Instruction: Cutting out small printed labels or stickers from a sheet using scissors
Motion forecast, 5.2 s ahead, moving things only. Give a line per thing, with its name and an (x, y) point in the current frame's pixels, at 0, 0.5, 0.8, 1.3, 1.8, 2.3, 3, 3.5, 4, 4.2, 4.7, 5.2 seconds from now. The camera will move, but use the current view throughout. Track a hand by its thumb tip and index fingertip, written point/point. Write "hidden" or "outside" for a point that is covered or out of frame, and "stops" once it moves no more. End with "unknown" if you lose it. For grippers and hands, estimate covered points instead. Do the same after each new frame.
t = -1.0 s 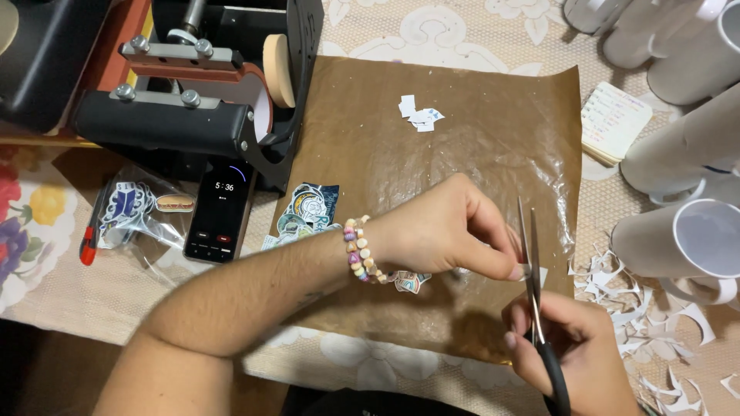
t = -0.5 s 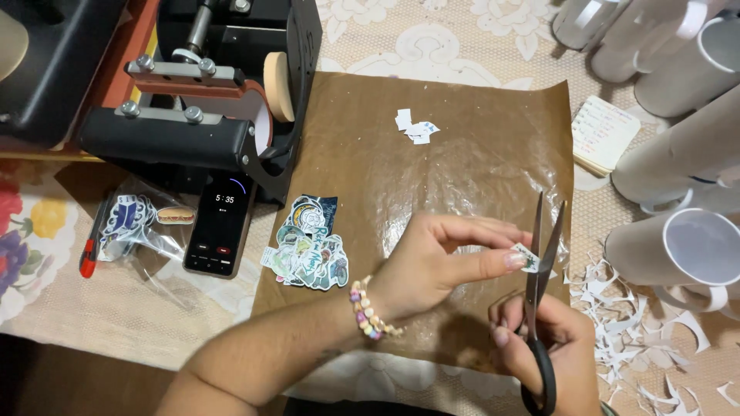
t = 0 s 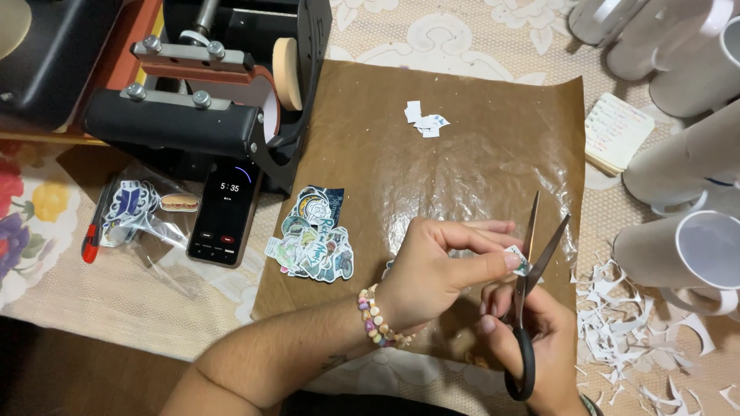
black-handled scissors: (523, 289) (521, 288) (523, 289) (531, 296) (596, 295) (595, 271) (538, 286) (536, 282) (541, 286) (546, 285) (601, 264) (604, 187)
small printed sticker: (519, 261) (517, 258) (518, 260) (525, 263) (535, 276) (545, 261) (542, 264) (540, 262) (535, 261) (535, 261) (525, 263) (529, 187)
left hand: (517, 260)/(514, 267) (513, 257)/(514, 259) (514, 262)/(515, 255) (524, 264)/(523, 259) (537, 273)/(535, 269) (536, 262)/(536, 266) (538, 263)/(529, 270) (537, 261)/(525, 268) (530, 258)/(524, 254) (529, 259)/(524, 255) (516, 262)/(516, 264) (522, 204)/(526, 188)
right hand: (483, 315)/(500, 322) (482, 311)/(499, 321) (482, 315)/(503, 324) (491, 324)/(511, 335) (536, 310)/(550, 314) (536, 273)/(556, 286) (494, 300)/(506, 312) (494, 297)/(505, 309) (500, 307)/(516, 316) (506, 309)/(521, 320) (542, 293)/(562, 285) (544, 194)/(566, 203)

